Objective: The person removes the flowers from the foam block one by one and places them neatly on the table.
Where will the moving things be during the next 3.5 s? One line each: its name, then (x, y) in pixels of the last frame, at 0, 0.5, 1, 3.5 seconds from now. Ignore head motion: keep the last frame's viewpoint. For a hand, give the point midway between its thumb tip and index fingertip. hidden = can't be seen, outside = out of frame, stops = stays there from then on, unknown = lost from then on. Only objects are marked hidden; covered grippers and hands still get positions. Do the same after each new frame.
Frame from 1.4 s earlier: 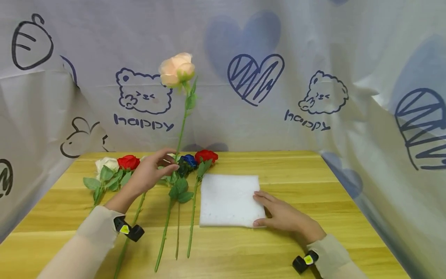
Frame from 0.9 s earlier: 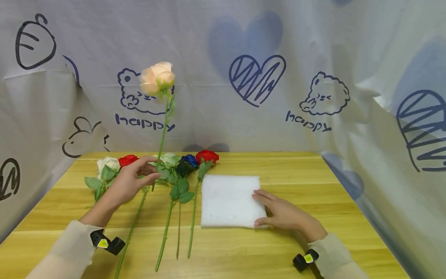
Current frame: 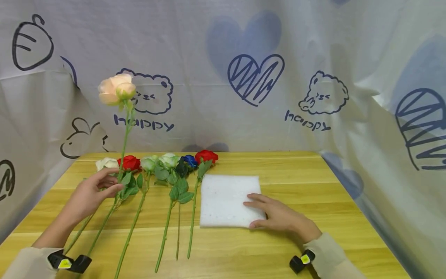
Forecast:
peach rose: (128, 129) (108, 139) (93, 153) hidden
left hand: (126, 176) (109, 183) (90, 194) unknown

